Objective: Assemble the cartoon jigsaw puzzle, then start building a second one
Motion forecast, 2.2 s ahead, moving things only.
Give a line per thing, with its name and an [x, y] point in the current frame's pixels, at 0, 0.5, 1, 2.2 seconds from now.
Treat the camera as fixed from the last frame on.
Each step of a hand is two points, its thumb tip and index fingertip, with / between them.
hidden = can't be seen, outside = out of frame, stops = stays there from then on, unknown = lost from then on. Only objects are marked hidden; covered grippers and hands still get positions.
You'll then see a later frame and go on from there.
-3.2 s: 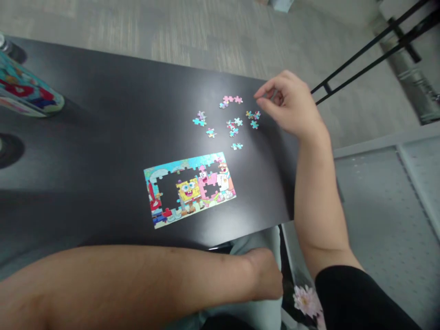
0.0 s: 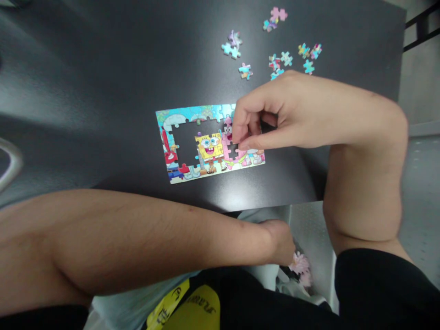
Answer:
red and white puzzle piece: [316, 51] [316, 51] hidden [305, 57]
right hand: [244, 156]/[239, 152] [241, 152]/[242, 137] [297, 41]/[296, 28] [296, 69]/[310, 54]

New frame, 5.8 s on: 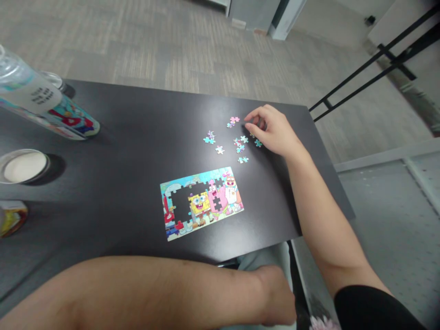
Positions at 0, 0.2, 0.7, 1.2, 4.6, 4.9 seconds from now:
right hand: [247, 128]/[244, 124] [246, 129]/[242, 125] [251, 128]/[250, 127] [253, 129]/[250, 125] [255, 119]/[257, 117] [246, 127]/[242, 122]

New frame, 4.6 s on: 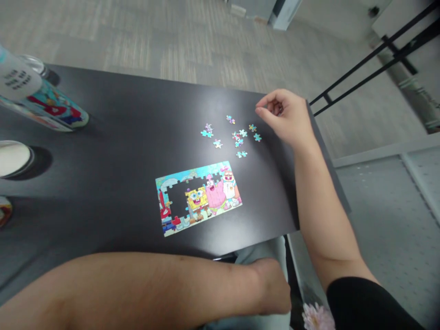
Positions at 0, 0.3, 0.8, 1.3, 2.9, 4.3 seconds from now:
blue and purple puzzle piece: [230, 119] [230, 119] [230, 119] [237, 123] [240, 127] [240, 127]
right hand: [254, 112]/[256, 110] [244, 121]/[240, 115] [232, 126]/[226, 119] [236, 127]/[236, 122] [252, 145]/[260, 138] [253, 150]/[258, 143]

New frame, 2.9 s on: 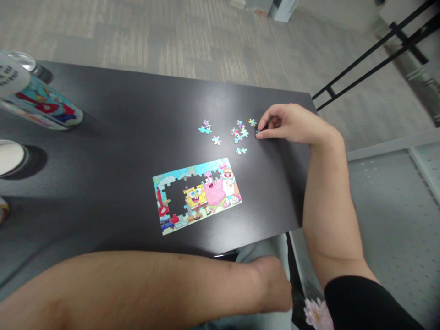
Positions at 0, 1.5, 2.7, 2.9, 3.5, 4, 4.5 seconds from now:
turquoise puzzle piece: [258, 133] [256, 138] [253, 140] [255, 139] [260, 141] stops
right hand: [252, 140]/[261, 134] [253, 146]/[259, 139] [253, 146]/[254, 141] [255, 145]/[256, 141] [255, 147]/[260, 137] [257, 147]/[262, 144] [260, 145]/[265, 142]

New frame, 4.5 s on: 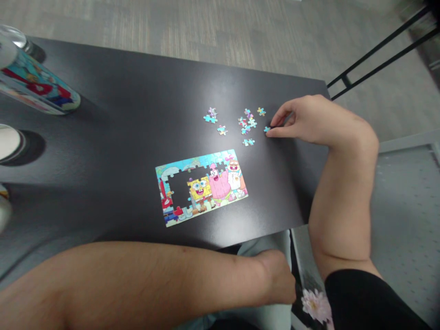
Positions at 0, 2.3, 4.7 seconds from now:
turquoise puzzle piece: [267, 130] [222, 166] [226, 166]
left hand: [276, 290]/[266, 296] [283, 290]/[277, 302] [284, 286]/[271, 297]
right hand: [268, 137]/[274, 134] [217, 181]/[220, 172] [234, 138]/[241, 126]

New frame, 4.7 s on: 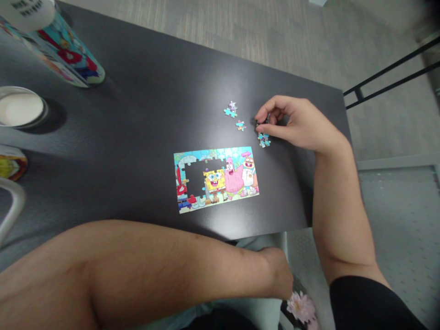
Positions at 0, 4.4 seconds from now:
red and blue puzzle piece: [258, 124] [187, 184]
left hand: [276, 283]/[264, 292] [296, 290]/[297, 280]
right hand: [251, 133]/[258, 123] [197, 195]/[183, 189]

